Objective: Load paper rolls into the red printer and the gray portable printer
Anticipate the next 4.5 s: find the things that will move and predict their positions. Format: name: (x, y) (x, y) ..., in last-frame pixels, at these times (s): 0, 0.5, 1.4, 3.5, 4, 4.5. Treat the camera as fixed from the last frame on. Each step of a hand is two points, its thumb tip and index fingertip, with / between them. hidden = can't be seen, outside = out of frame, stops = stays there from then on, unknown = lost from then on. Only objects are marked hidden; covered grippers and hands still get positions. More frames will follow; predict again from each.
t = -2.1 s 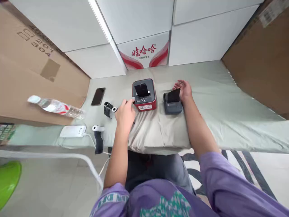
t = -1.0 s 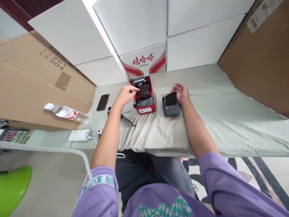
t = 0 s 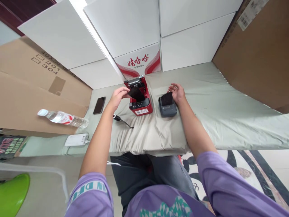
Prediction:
black paper roll with mottled tail: (137, 93) (138, 100) (90, 96) (98, 116) hidden hidden
black paper roll with white core: (116, 118) (116, 118) (116, 118) (116, 118) (116, 116) (123, 89)
left hand: (127, 92)/(129, 92) (137, 97)/(140, 98) (99, 101)/(89, 94) (94, 98)/(92, 93) (114, 118)/(116, 115) (123, 91)/(115, 87)

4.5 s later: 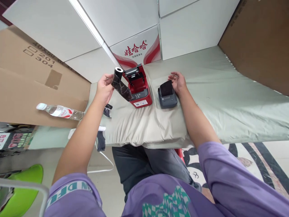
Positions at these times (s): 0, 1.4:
black paper roll with white core: (117, 77) (139, 89)
left hand: (119, 81)/(112, 78) (140, 90)/(143, 87)

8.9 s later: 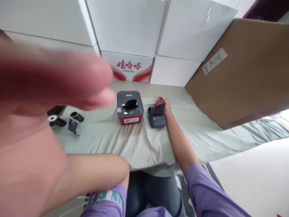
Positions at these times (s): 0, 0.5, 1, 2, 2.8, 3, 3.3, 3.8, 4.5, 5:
right hand: (161, 96)/(160, 98) (161, 96)/(159, 97) (161, 95)/(159, 97) (160, 95)/(159, 97) (160, 95)/(158, 97) (165, 98)/(164, 97) (156, 114)/(168, 101) (141, 130)/(145, 120) (135, 127)/(145, 118) (146, 105)/(150, 98)

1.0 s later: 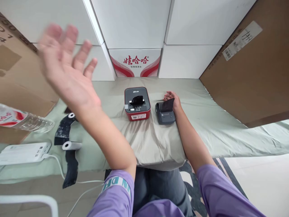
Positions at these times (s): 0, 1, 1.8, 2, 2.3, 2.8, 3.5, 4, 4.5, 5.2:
right hand: (170, 90)/(168, 92) (170, 90)/(168, 92) (169, 90)/(167, 92) (174, 92)/(173, 92) (164, 110)/(177, 96) (149, 126)/(153, 116) (144, 124)/(153, 114) (154, 101)/(157, 94) unknown

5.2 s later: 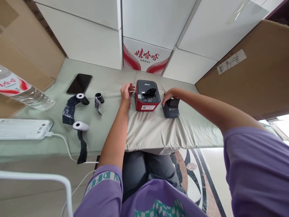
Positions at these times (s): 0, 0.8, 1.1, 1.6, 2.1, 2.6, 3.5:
right hand: (161, 108)/(164, 103) (190, 120)/(189, 116) (184, 107)/(184, 98) (171, 109)/(170, 108) (171, 108)/(171, 103) (169, 113)/(169, 107) (174, 104)/(171, 102)

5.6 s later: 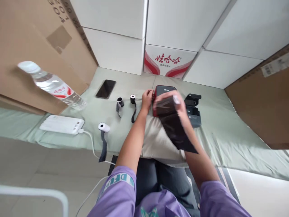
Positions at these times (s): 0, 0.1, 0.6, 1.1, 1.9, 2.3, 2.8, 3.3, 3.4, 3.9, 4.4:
black paper roll with mottled tail: (169, 104) (210, 101) (205, 108) (202, 109) (204, 113) (208, 114) (216, 121) stops
right hand: (166, 102)/(162, 95) (199, 102)/(195, 94) (197, 111)/(198, 106) (193, 112)/(192, 105) (193, 111)/(191, 108) (197, 108)/(194, 107) (202, 105)/(201, 100) (204, 102)/(200, 98) (201, 103)/(198, 100) (192, 109)/(192, 104) (193, 112)/(190, 102)

